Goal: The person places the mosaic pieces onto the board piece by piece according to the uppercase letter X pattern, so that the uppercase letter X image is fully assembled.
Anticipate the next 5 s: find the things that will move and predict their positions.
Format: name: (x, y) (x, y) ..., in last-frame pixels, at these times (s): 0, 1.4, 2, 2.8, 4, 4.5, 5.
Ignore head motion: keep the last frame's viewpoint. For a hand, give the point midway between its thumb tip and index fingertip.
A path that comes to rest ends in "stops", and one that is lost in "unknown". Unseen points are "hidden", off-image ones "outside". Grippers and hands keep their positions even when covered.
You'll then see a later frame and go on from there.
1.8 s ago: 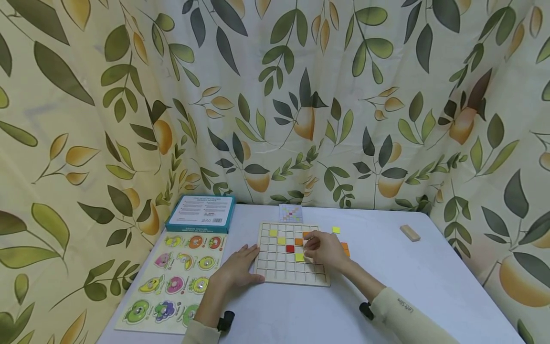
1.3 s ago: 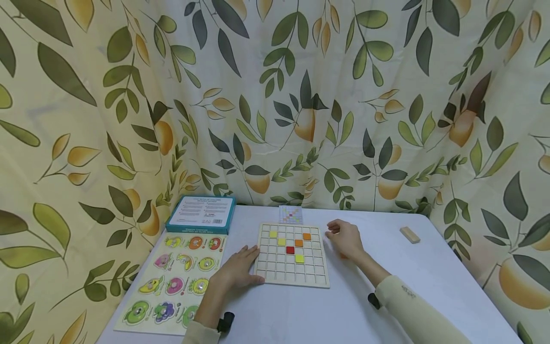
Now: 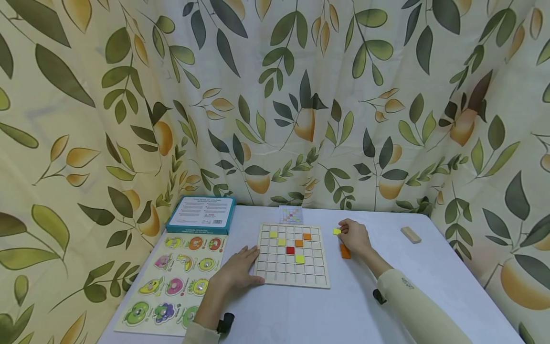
yellow square mosaic tile: (337, 231) (322, 241) (313, 262) (310, 268) stops
right hand: (349, 230) (334, 238) (326, 258) (321, 266) (356, 240) (352, 245) (352, 244)

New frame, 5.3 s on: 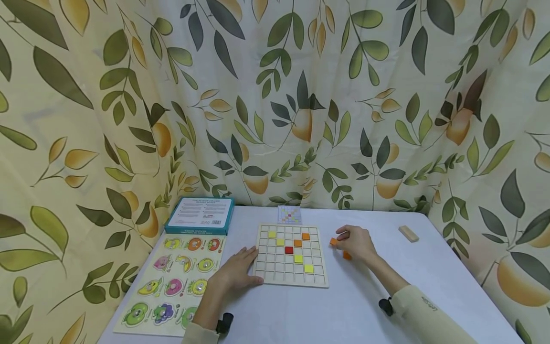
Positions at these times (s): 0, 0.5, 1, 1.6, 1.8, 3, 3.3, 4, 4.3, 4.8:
orange square mosaic tile: (334, 242) (324, 239) (309, 240) (292, 243) (289, 243) (280, 257) stops
right hand: (345, 239) (335, 236) (321, 238) (303, 241) (300, 242) (290, 255) (290, 256) (308, 247) (332, 243) (361, 255)

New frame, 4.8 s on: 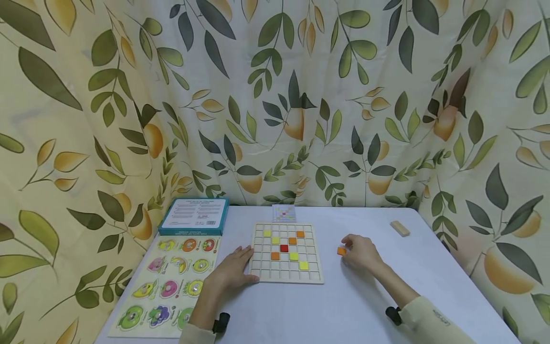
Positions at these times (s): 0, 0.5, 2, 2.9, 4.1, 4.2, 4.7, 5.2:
orange square mosaic tile: (341, 251) (341, 250) (327, 244) (305, 244) (273, 256) (271, 257) (266, 262) (265, 264)
right hand: (354, 251) (356, 250) (341, 241) (317, 241) (284, 254) (282, 255) (277, 259) (277, 261)

